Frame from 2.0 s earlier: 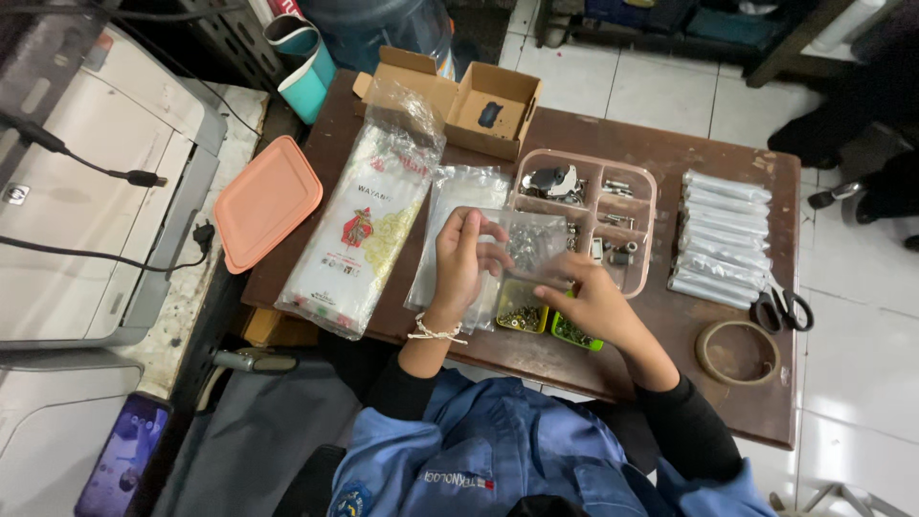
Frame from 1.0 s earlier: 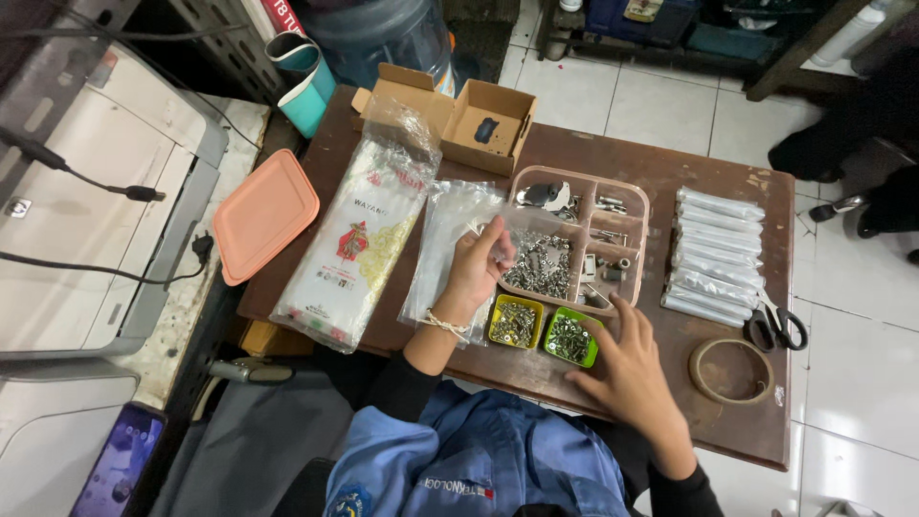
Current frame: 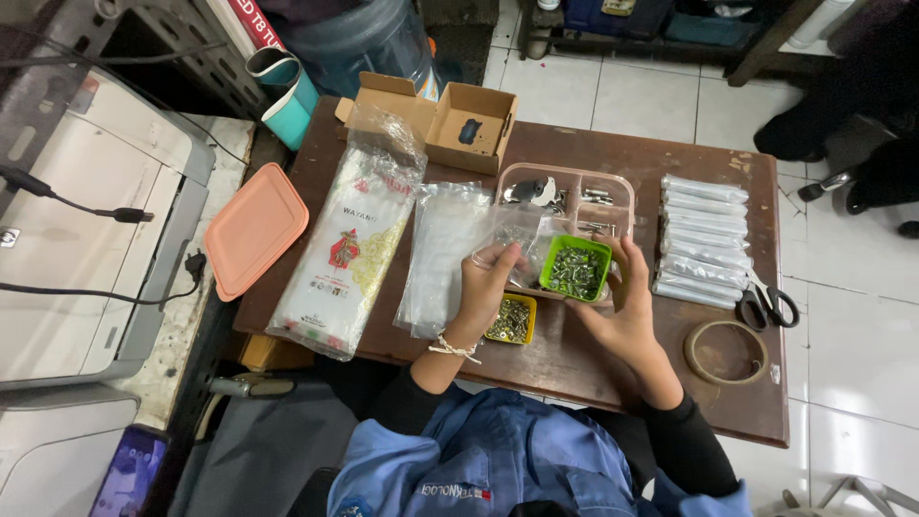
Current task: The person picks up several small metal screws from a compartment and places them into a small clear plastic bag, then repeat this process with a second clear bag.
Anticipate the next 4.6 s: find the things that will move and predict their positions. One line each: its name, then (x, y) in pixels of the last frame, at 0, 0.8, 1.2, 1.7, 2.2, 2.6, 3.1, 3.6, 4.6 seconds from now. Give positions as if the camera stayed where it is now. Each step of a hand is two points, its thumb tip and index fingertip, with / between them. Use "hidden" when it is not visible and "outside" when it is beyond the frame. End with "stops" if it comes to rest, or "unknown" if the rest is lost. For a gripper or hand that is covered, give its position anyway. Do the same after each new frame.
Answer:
small clear plastic bag: (520, 241) (505, 219) (505, 203) (514, 195) (517, 207) (515, 211) (512, 215) (517, 203) (569, 178)
small green cup: (576, 269) (545, 208) (536, 190) (555, 175) (549, 160) (549, 160) (541, 167) (601, 154) hidden
batch of small metal screws: (574, 271) (536, 216) (534, 194) (548, 183) (542, 199) hidden hidden hidden hidden
left hand: (517, 245)/(522, 258) (528, 226)/(542, 221) (527, 217)/(542, 205) (558, 208)/(557, 194) (551, 200)/(558, 194) (553, 206)/(555, 203) (546, 213)/(555, 203) (544, 208)/(561, 212) (582, 248)/(612, 232)
right hand: (565, 302)/(630, 237) (563, 245)/(540, 157) (576, 210)/(524, 153) (599, 188)/(543, 156) (587, 188)/(525, 166) (586, 192)/(525, 172) (583, 201)/(521, 179) (629, 181)/(587, 117) (566, 162)/(548, 151)

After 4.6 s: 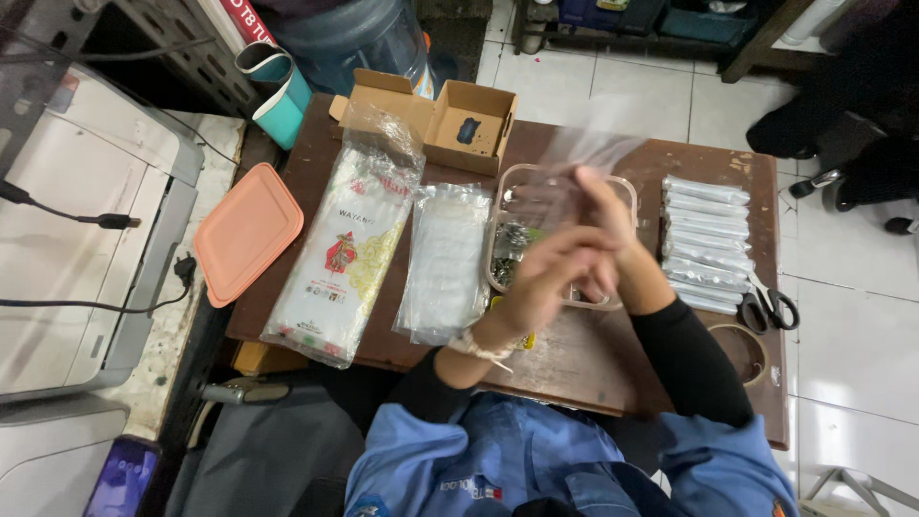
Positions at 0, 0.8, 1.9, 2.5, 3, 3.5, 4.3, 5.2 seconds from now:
small clear plastic bag: (572, 180) (638, 162) (540, 185) (724, 320) (705, 361) (705, 353) (713, 355) (713, 355)
small clear plastic bag: hidden hidden hidden hidden hidden hidden (448, 259) (412, 227)
small yellow cup: (523, 339) (523, 339) (523, 339) (523, 339) (523, 339) (523, 339) (508, 324) (542, 333)
batch of small metal screws: hidden (566, 222) (568, 220) (629, 353) (628, 371) (631, 366) (637, 352) (637, 352)
batch of small metal screws: hidden (508, 327) (508, 327) (508, 327) (508, 327) (508, 327) (508, 327) (539, 335)
left hand: (587, 252)/(617, 235) (544, 214)/(560, 211) (541, 203)/(558, 200) (650, 330)/(650, 344) (641, 341)/(640, 332) (650, 403)/(660, 381) (459, 289)/(461, 270) (407, 246)/(396, 216)
right hand: (568, 163)/(548, 151) (604, 204)/(586, 207) (585, 223)/(575, 203) (777, 313)/(747, 311) (755, 386)/(762, 380) (774, 380)/(784, 369) (528, 346)/(517, 331) (544, 364)/(563, 354)

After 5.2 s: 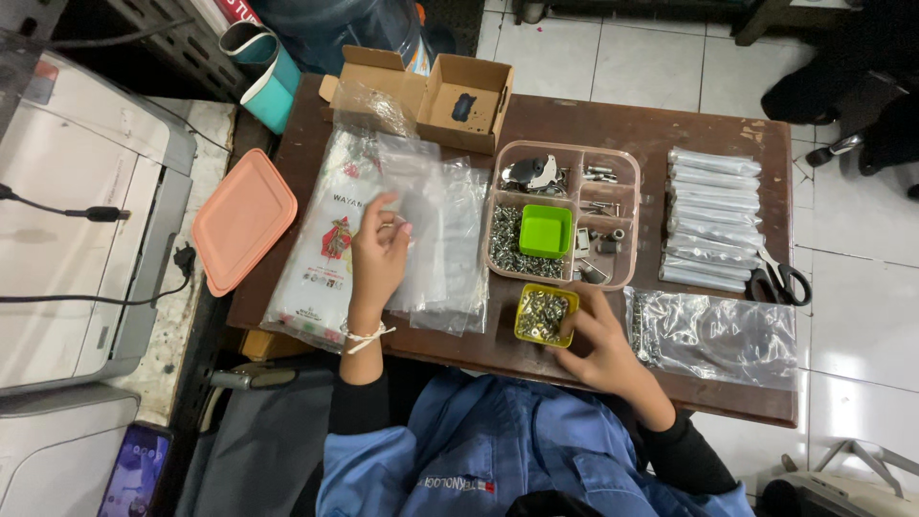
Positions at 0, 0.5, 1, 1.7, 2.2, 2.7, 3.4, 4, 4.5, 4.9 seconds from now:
small clear plastic bag: (409, 208) (475, 246) (519, 229) (479, 188) (489, 191) (482, 188) (486, 188) (488, 178) (493, 182) (493, 191)
small yellow cup: (546, 314) (547, 343) (563, 261) (559, 211) (554, 199) (544, 179) (545, 175) (544, 153) (533, 154) (524, 155)
batch of small metal screws: (543, 316) (545, 341) (560, 262) (559, 214) (558, 201) (547, 183) (547, 179) (538, 162) (525, 166) (519, 181)
left hand: (405, 228)/(393, 197) (444, 227)/(416, 189) (513, 261)/(519, 261) (493, 187)/(501, 192) (521, 198)/(523, 205) (505, 197)/(515, 202) (502, 203)/(511, 236) (495, 183)/(527, 169) (502, 186)/(529, 167) (499, 190)/(523, 172)
right hand: (546, 346)/(566, 336) (553, 372)/(540, 310) (590, 295)/(561, 224) (578, 243)/(554, 164) (573, 230)/(554, 147) (550, 215)/(566, 131) (551, 211)/(563, 129) (560, 190)/(536, 108) (556, 189)/(507, 112) (555, 192)/(491, 122)

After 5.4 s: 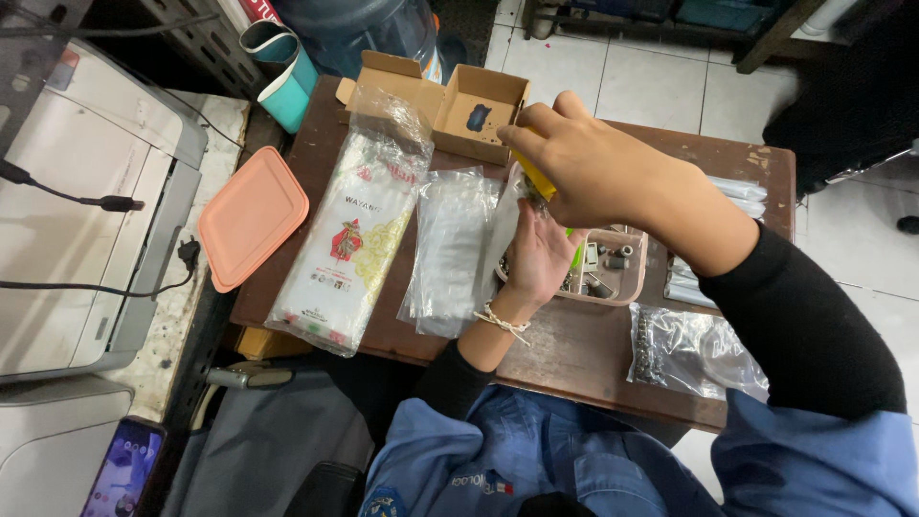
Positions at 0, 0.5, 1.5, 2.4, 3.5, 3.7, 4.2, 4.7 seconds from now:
small clear plastic bag: (505, 218) (497, 229) (488, 238) (513, 210) (498, 215) (512, 217) (637, 138) (685, 93)
small yellow cup: (534, 171) (522, 177) (507, 174) (617, 244) (607, 260) stops
batch of small metal screws: (536, 198) (529, 206) hidden hidden hidden hidden (583, 179) (597, 171)
left hand: (525, 199)/(554, 169) (518, 203)/(546, 180) (510, 209)/(532, 191) (519, 204)/(543, 187) (505, 299)/(515, 280) (495, 226)/(419, 143) (588, 116)/(616, 112) (581, 155)/(590, 151)
right hand: (556, 194)/(500, 130) (549, 199)/(499, 150) (530, 206)/(474, 149) (637, 281)/(640, 243) (512, 184)/(514, 193) (536, 170)/(531, 185) (604, 166)/(602, 157) (628, 148)/(619, 154)

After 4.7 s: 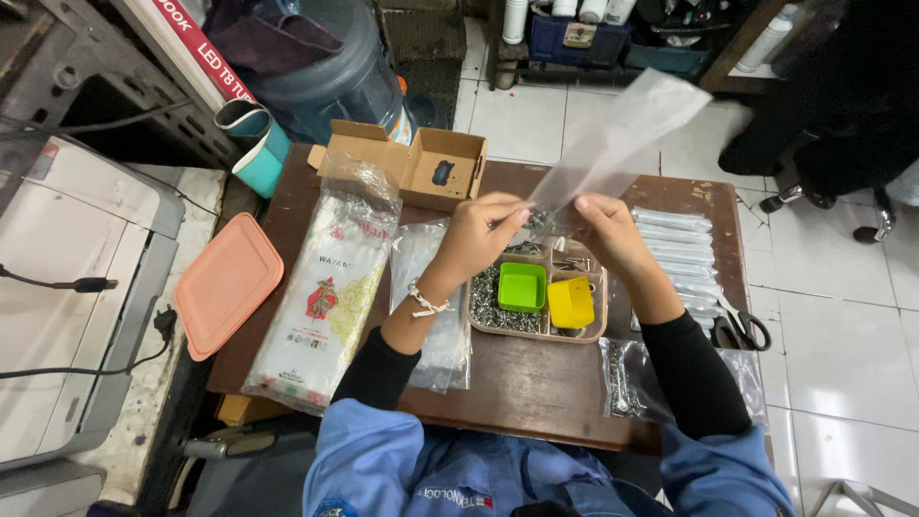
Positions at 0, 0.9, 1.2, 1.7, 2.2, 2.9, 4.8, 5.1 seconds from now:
small clear plastic bag: (610, 151) (531, 155) (607, 210) (712, 366) (715, 378) (699, 370) stops
small green cup: (521, 286) (521, 286) (521, 286) (521, 286) (521, 286) (532, 306) (509, 368) (509, 368)
small yellow cup: (570, 302) (570, 302) (570, 302) (570, 302) (570, 302) (575, 322) (568, 361) (566, 363)
batch of small metal screws: (546, 221) (538, 221) (594, 253) (651, 364) hidden hidden (637, 378) (637, 378)
left hand: (527, 210)/(536, 205) (521, 210)/(536, 208) (571, 231)/(575, 226) (659, 362)/(650, 354) (642, 367)/(650, 350) (526, 326)/(533, 308) unknown
right hand: (573, 198)/(565, 204) (553, 212)/(553, 212) (612, 221)/(608, 220) (720, 391)/(710, 395) (738, 405)/(767, 406) (585, 349)/(590, 330) (551, 394)/(550, 381) (549, 398)/(547, 382)

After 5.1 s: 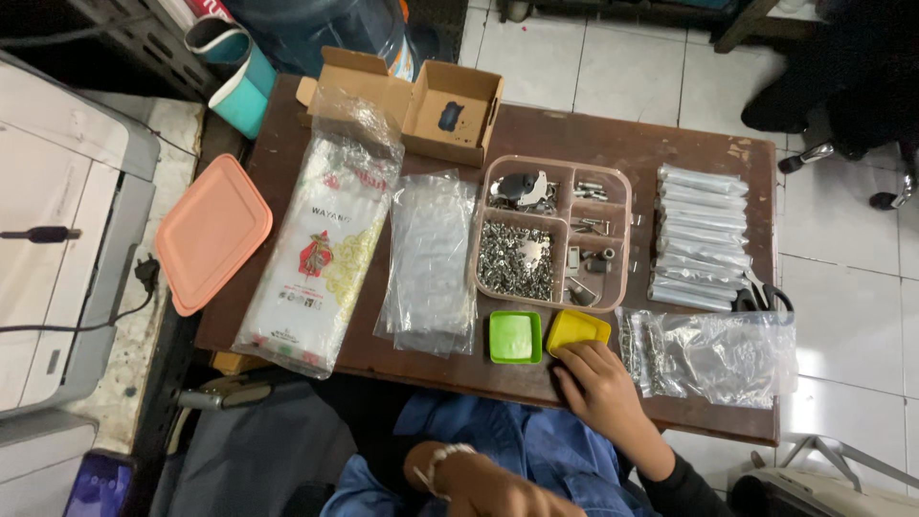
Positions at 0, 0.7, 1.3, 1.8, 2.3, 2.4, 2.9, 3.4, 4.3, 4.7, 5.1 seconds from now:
small yellow cup: (577, 333) (556, 335) stops
pinch of small metal screws: hidden hidden hidden (503, 252) (526, 237) (517, 238) (503, 223) (506, 235) stops
right hand: (557, 369)/(555, 352) (568, 364)/(565, 361) (567, 290)/(555, 279) (513, 263)/(501, 261) (520, 234)/(510, 231) (517, 235)/(507, 231) (511, 222)/(497, 216) (511, 211)/(501, 203) (524, 199)/(514, 192) (539, 189)/(532, 182) (541, 189)/(534, 182)

